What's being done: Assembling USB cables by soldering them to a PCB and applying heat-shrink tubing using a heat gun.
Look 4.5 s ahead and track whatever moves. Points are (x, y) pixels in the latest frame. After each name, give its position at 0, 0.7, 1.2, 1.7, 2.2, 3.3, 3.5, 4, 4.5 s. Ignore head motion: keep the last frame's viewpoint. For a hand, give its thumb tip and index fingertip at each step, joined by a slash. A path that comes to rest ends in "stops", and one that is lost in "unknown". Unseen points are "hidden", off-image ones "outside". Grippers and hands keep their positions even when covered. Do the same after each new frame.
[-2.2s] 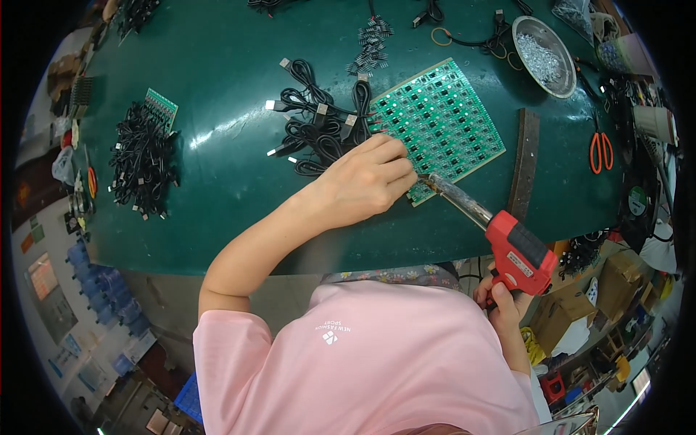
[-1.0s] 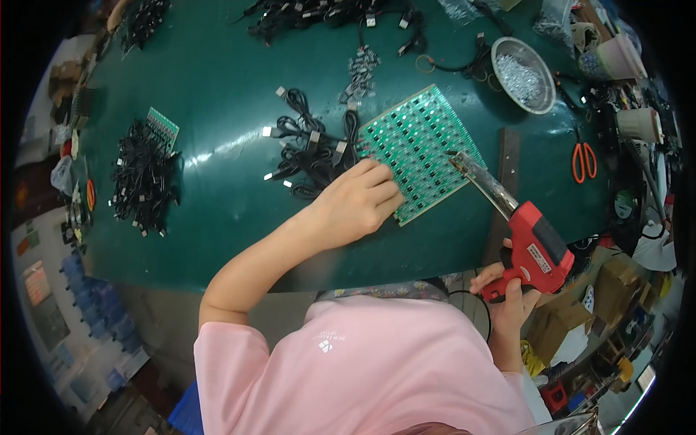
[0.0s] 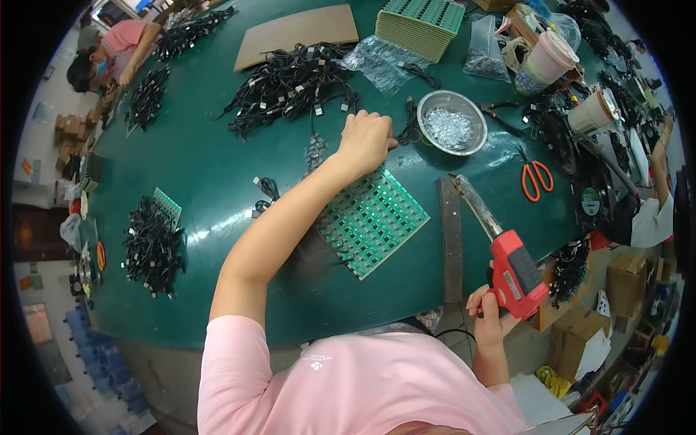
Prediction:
red soldering gun: (514, 272) (500, 266) (487, 267) (435, 271) (426, 237) (422, 254) (417, 260) (449, 258) (478, 293)
coiled black USB cable: (409, 124) (350, 211) hidden hidden hidden (305, 284) (303, 285) hidden hidden
left hand: (394, 143)/(384, 135) (331, 233)/(330, 225) (303, 261)/(305, 252) (369, 283)/(374, 277) (370, 285)/(377, 278) (367, 290)/(369, 279) (368, 288)/(369, 278) (308, 281)/(306, 274) (359, 267)/(357, 261)
right hand: (489, 292)/(501, 262) (472, 290)/(480, 258) (458, 294)/(470, 261) (412, 296)/(429, 270) (387, 278)/(399, 251) (383, 290)/(389, 276) (384, 293)/(399, 262) (411, 289)/(415, 290) (454, 323)/(456, 301)

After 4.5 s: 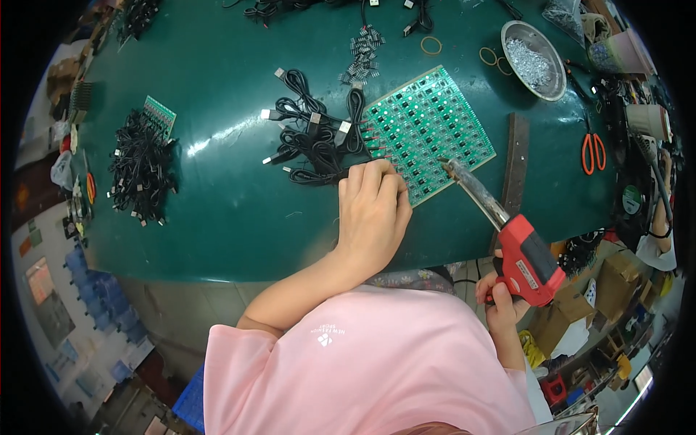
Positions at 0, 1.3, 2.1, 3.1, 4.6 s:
red soldering gun: (525, 256) (512, 257) (517, 259) hidden (548, 236)

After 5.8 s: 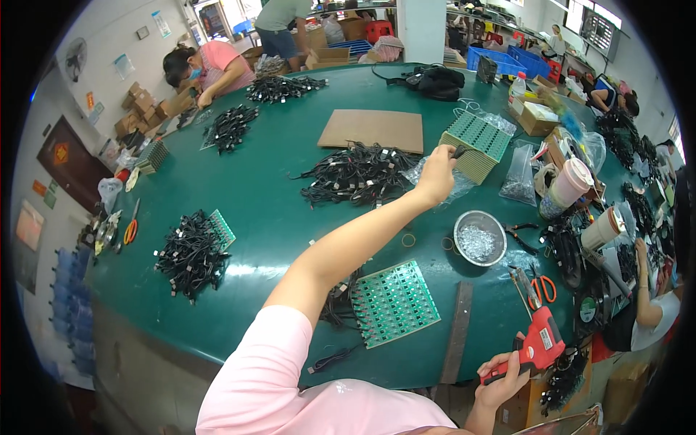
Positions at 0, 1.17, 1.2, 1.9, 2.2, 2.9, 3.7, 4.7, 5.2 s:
red soldering gun: (541, 339) (415, 258) (418, 257) (426, 271) (427, 275) (424, 290) (474, 307) (462, 391) (456, 387)
coiled black USB cable: (458, 152) hidden hidden (306, 305) (304, 306) (307, 322) (311, 337) stops
left hand: (453, 158)/(452, 150) (359, 314)/(375, 294) (365, 312)/(381, 288) (374, 316)/(380, 307) (372, 316)/(375, 309) (374, 324)/(374, 319) (371, 338)/(371, 332) (369, 344)/(370, 339) (371, 345)/(370, 337)
right hand: (519, 351)/(523, 333) (375, 298)/(391, 282) (375, 298)/(389, 285) (384, 307)/(390, 299) (386, 314)/(406, 286) (386, 320)/(391, 316) (446, 332)/(449, 317) (447, 413)/(441, 406) (441, 412)/(439, 400)

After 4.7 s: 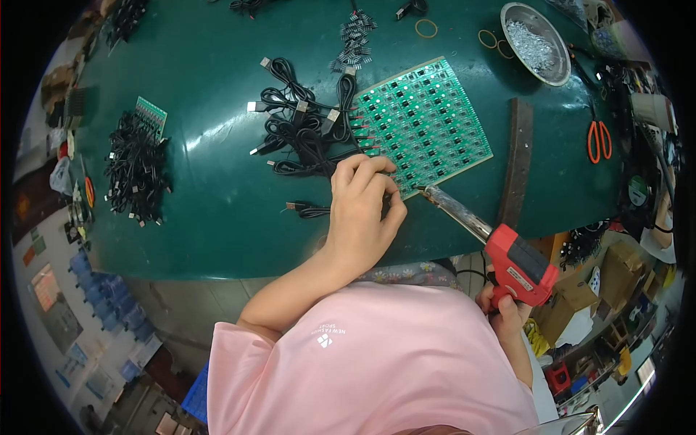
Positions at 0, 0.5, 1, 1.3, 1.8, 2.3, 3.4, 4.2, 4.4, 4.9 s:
red soldering gun: (518, 264) (511, 257) (523, 257) (525, 254) (523, 260) (518, 266) (510, 262) (636, 181) (606, 104) (595, 86)
coiled black USB cable: (311, 210) (313, 210) (314, 210) (314, 209) (310, 209) (312, 214) (313, 216) (310, 216) (310, 229) outside
right hand: (503, 299)/(491, 279) (496, 296)/(489, 269) (506, 296)/(498, 262) (515, 292)/(502, 251) (511, 294)/(500, 255) (503, 300)/(495, 265) (496, 298)/(488, 269) (617, 194)/(601, 173) (591, 117)/(581, 108) (582, 104)/(564, 102)

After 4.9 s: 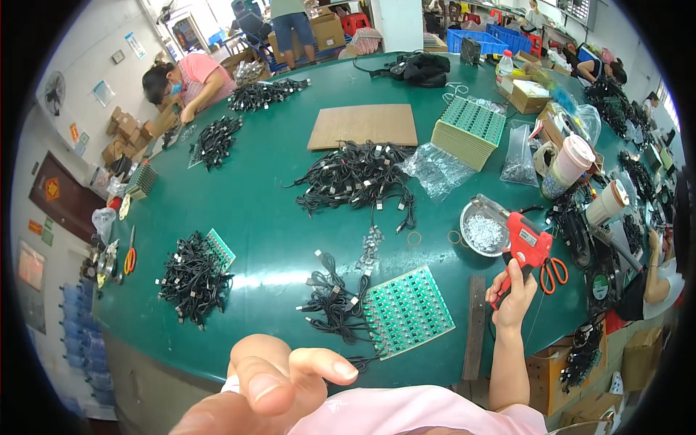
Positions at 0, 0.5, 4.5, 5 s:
red soldering gun: (526, 239) (539, 245) (517, 253) (517, 254)

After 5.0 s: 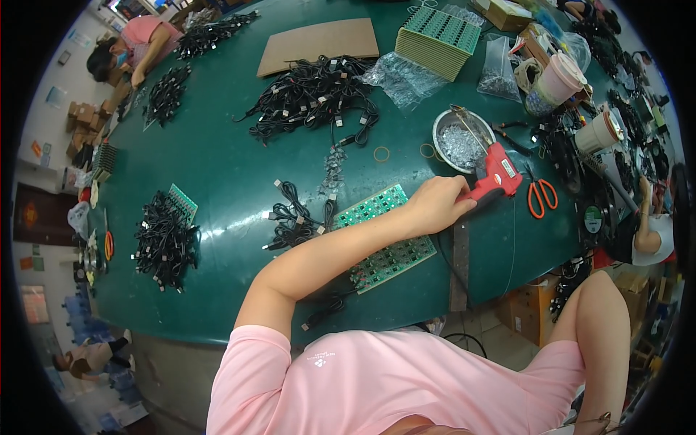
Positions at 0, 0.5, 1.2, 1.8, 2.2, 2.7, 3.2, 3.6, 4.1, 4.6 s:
red soldering gun: (500, 172) (515, 175) (581, 227) (516, 166) (474, 163) (432, 174) (469, 169) (504, 171) (460, 184) (430, 191)
coiled black USB cable: hidden hidden hidden (411, 149) (386, 233) (368, 252) (356, 230) (328, 233) (343, 251) (340, 259)
coiled black USB cable: (364, 128) (364, 128) (394, 129) (419, 131) (402, 200) (396, 241) (413, 207) (410, 191) (410, 191) hidden
left hand: (472, 203)/(465, 193) (489, 205)/(482, 198) (374, 125)/(358, 112) (405, 162)/(405, 153) (367, 244)/(372, 227) (348, 258)/(360, 237) (340, 236)/(354, 231) (325, 215)/(344, 214) (346, 233)/(363, 237) (370, 257)/(373, 242)

